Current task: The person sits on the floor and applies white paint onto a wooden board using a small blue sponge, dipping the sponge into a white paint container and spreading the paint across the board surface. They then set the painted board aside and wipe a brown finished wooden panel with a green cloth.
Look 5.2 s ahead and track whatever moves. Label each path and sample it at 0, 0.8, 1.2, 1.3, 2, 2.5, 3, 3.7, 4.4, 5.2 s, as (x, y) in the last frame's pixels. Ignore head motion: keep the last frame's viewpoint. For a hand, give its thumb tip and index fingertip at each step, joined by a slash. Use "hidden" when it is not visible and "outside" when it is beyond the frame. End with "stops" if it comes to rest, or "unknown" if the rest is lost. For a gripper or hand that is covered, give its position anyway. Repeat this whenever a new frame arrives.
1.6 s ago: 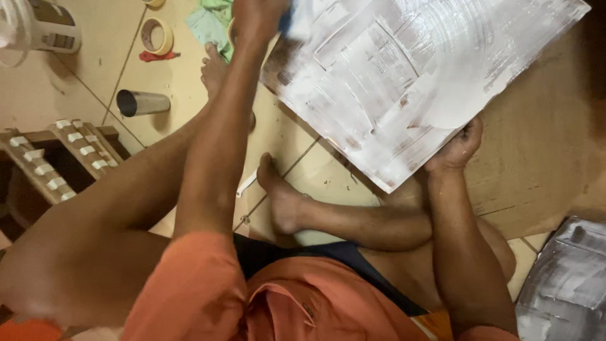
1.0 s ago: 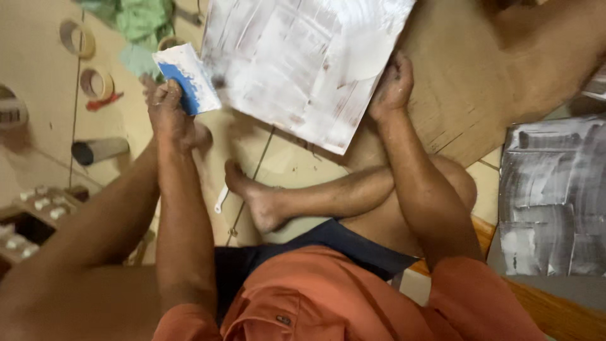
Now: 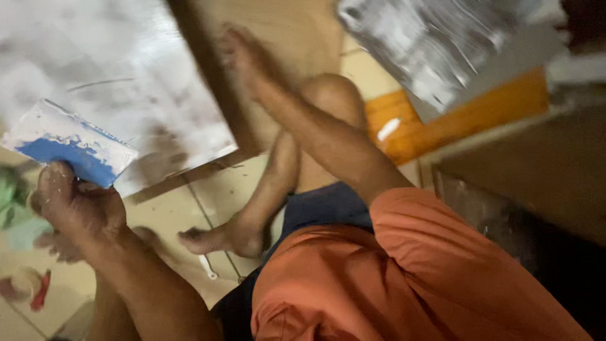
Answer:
blue plastic spreader: (71, 144) (181, 144) (157, 141) (150, 136) (219, 204) (176, 273) outside (40, 304) stops
small white plastic tub: hidden hidden hidden outside (308, 134) (270, 126) outside (52, 283) stops
steel tumbler: (64, 328) (64, 328) (64, 328) (64, 328) (64, 328) (64, 328) (64, 328) (64, 328) (64, 328) outside
left hand: (61, 166)/(68, 173) (169, 164)/(165, 162) (146, 165)/(141, 162) (140, 163)/(134, 161) (190, 230)/(179, 215) (108, 308)/(120, 263) outside (61, 285)/(36, 298) (74, 332)/outside (30, 333)/outside
right hand: (220, 9)/(211, 3) (328, 45)/(329, 36) unknown

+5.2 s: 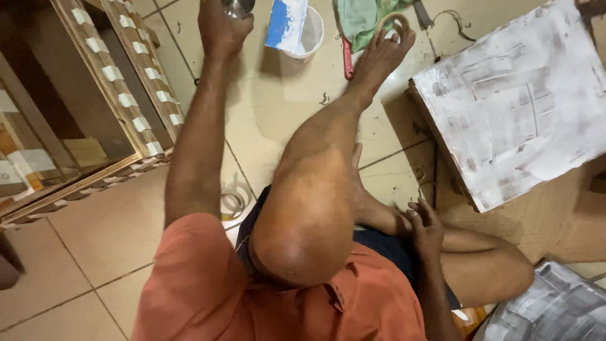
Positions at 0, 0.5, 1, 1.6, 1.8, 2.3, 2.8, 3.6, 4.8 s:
steel tumbler: (237, 7) hidden hidden (220, 54) (225, 62) (243, 69) stops
brown wood-grain laminate sheet with gray back: (554, 308) (554, 308) (554, 308) (554, 308) (554, 308) (554, 308) (554, 308) outside (590, 247)
right hand: (414, 212)/(419, 199) (402, 211)/(409, 197) (400, 210)/(406, 196) (406, 209)/(412, 195) (400, 215)/(407, 200) (398, 231)/(406, 214) (416, 259)/(427, 245) outside outside

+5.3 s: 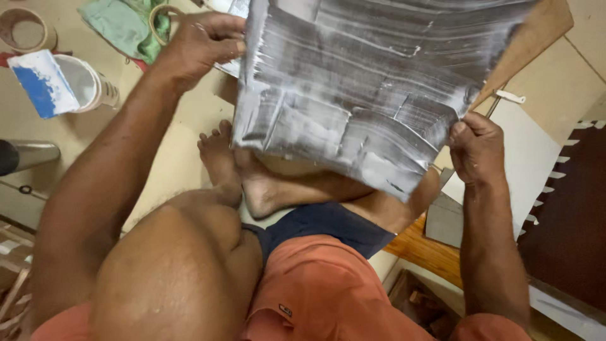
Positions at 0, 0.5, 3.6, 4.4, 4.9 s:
brown wood-grain laminate sheet with gray back: (369, 85) (328, 52) (290, 75) (285, 94) (281, 104)
left hand: (244, 46)/(249, 28) outside (243, 26)/(233, 16) unknown
right hand: (457, 123)/(449, 119) (476, 48)/(482, 57) (331, 82)/(383, 46) unknown

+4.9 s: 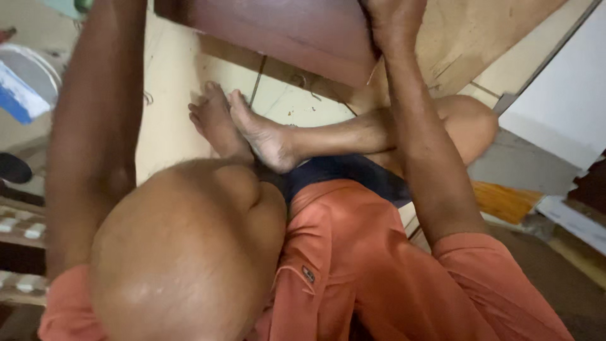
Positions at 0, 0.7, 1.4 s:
brown wood-grain laminate sheet with gray back: (279, 27) (289, 38) (279, 41)
right hand: outside (362, 43)/(387, 22) (342, 86)/(365, 64)

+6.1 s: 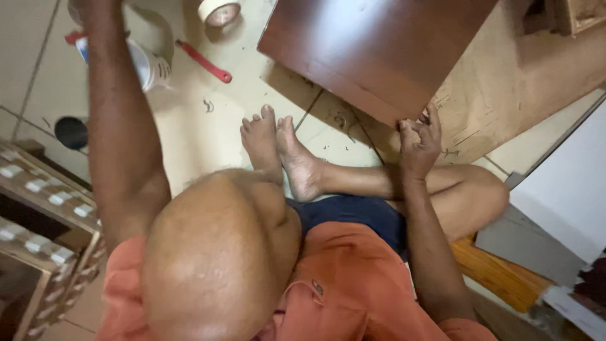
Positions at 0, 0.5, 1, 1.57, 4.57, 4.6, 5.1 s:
brown wood-grain laminate sheet with gray back: (374, 47) (410, 35) stops
green cloth: hidden hidden (422, 8) (387, 22) (323, 4) (322, 4) (359, 57)
right hand: (402, 124)/(407, 124) (398, 120)/(418, 108) (396, 122)/(433, 83) (417, 103)/(452, 76) (442, 57)/(474, 29) stops

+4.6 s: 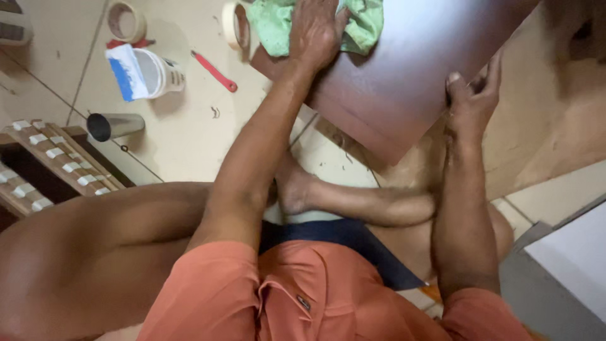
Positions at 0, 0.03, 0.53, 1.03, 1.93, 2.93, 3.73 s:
green cloth: (317, 20) (317, 20) (351, 77) (327, 97) (258, 72) (320, 137) (240, 89)

